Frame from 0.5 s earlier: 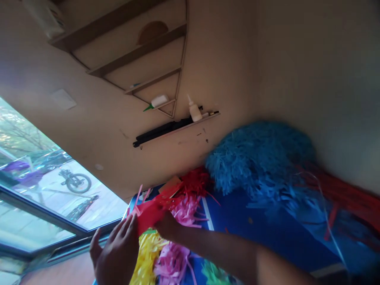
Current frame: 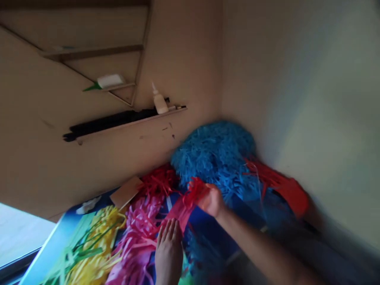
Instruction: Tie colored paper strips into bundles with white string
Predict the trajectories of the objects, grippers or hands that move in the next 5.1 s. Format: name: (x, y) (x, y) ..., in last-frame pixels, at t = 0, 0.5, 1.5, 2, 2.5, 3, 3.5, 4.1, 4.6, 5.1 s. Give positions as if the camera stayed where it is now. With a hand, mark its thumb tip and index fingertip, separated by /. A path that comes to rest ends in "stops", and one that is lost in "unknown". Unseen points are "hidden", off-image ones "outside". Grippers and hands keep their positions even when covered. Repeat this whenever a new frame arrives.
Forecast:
red fringed paper strip: (182, 210) (198, 217) (194, 219) (195, 219) (195, 218) (195, 216) (194, 214) (195, 213) (192, 212) (192, 213)
left hand: (171, 240)/(178, 223) (190, 240)/(196, 226) (186, 229)/(189, 231) (184, 218)/(184, 226) (185, 218)/(184, 220) (188, 227)/(192, 223) (187, 218)/(187, 221) (186, 215)/(185, 223) (186, 218)/(191, 218) (187, 217)/(190, 219)
right hand: (205, 183)/(193, 180) (210, 234)/(200, 229) (205, 217)/(206, 220) (201, 209)/(203, 211) (203, 206)/(205, 204) (208, 216)/(201, 216) (202, 210)/(205, 210) (202, 207)/(206, 209) (200, 212)/(200, 212) (198, 212)/(199, 211)

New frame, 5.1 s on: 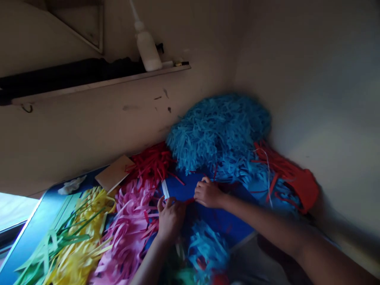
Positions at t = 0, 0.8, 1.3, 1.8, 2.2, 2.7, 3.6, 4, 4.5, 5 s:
red fringed paper strip: (189, 202) (190, 201) (188, 203) (189, 205) (192, 204) (193, 202) (183, 206) (192, 237) (193, 249) (174, 257)
left hand: (183, 207)/(187, 209) (181, 205)/(179, 210) (184, 206)/(188, 206) (183, 207)/(185, 208) (181, 209)/(181, 210) (182, 207)/(186, 205) (178, 210)/(184, 211) (180, 228)/(183, 226) (186, 234)/(189, 230) (167, 233)/(165, 233)
right hand: (197, 201)/(197, 199) (201, 194)/(204, 194) (195, 199)/(197, 199) (195, 199)/(197, 201) (203, 198)/(205, 197) (203, 196)/(204, 194) (184, 207)/(186, 212) (184, 225)/(189, 224) (184, 229)/(188, 225) (200, 170)/(201, 169)

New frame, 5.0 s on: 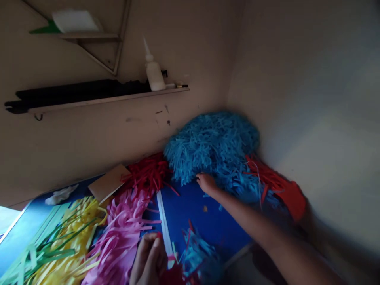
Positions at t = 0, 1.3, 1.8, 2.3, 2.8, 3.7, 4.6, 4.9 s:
red fringed paper strip: (167, 265) (192, 276) (195, 284) outside outside (195, 284) (196, 281) (194, 249)
left hand: (162, 239)/(159, 242) (184, 243)/(188, 243) (187, 246)/(189, 243) (187, 242)/(188, 244) (187, 243)/(188, 251) (193, 245)/(192, 246) (194, 245)/(196, 246) (202, 248)/(199, 244)
right hand: (195, 180)/(196, 180) (188, 240)/(192, 235) (190, 237)/(194, 232) (191, 238)/(195, 233) (190, 241)/(195, 236) (193, 242)/(193, 241) (200, 237)/(200, 233) (211, 222)/(210, 215)

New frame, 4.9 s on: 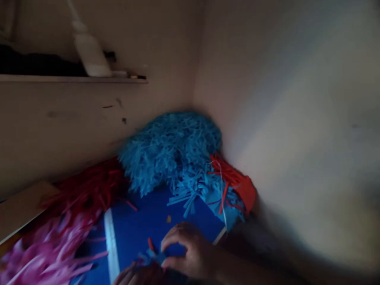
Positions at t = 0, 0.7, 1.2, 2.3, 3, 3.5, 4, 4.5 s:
red fringed paper strip: (156, 275) outside outside outside outside outside stops
white string: hidden (194, 195) outside hidden hidden hidden hidden hidden
right hand: (169, 244)/(170, 235) (195, 186)/(193, 190) outside (138, 283)/outside unknown

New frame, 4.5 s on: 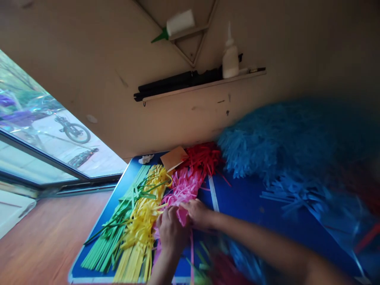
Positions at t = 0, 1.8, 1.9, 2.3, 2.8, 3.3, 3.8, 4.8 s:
pink fringed paper strip: (181, 210) (208, 191) (218, 187) (242, 202) (236, 204) (237, 203) stops
left hand: (184, 214)/(178, 209) (193, 207)/(199, 199) (204, 205)/(212, 196) (233, 215)/(242, 210) (224, 214)/(229, 210) (228, 199)/(226, 206) (227, 199)/(224, 206) (226, 205)/(231, 204)

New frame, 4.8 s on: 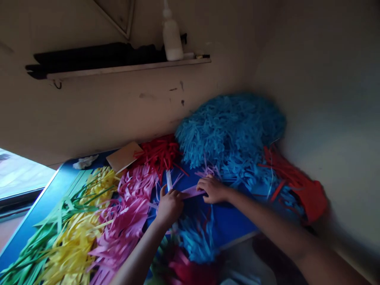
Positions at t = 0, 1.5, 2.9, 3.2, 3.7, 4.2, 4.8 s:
left hand: (180, 200)/(186, 198) (182, 191)/(182, 190) (180, 194)/(179, 198) (180, 194)/(181, 194) (182, 194)/(192, 194) (187, 195)/(192, 193) (179, 195)/(183, 196)
right hand: (204, 196)/(198, 191) (197, 183)/(200, 180) (203, 188)/(206, 188) (203, 188)/(204, 185) (198, 189)/(198, 190) (193, 190)/(195, 191) (198, 188)/(198, 189)

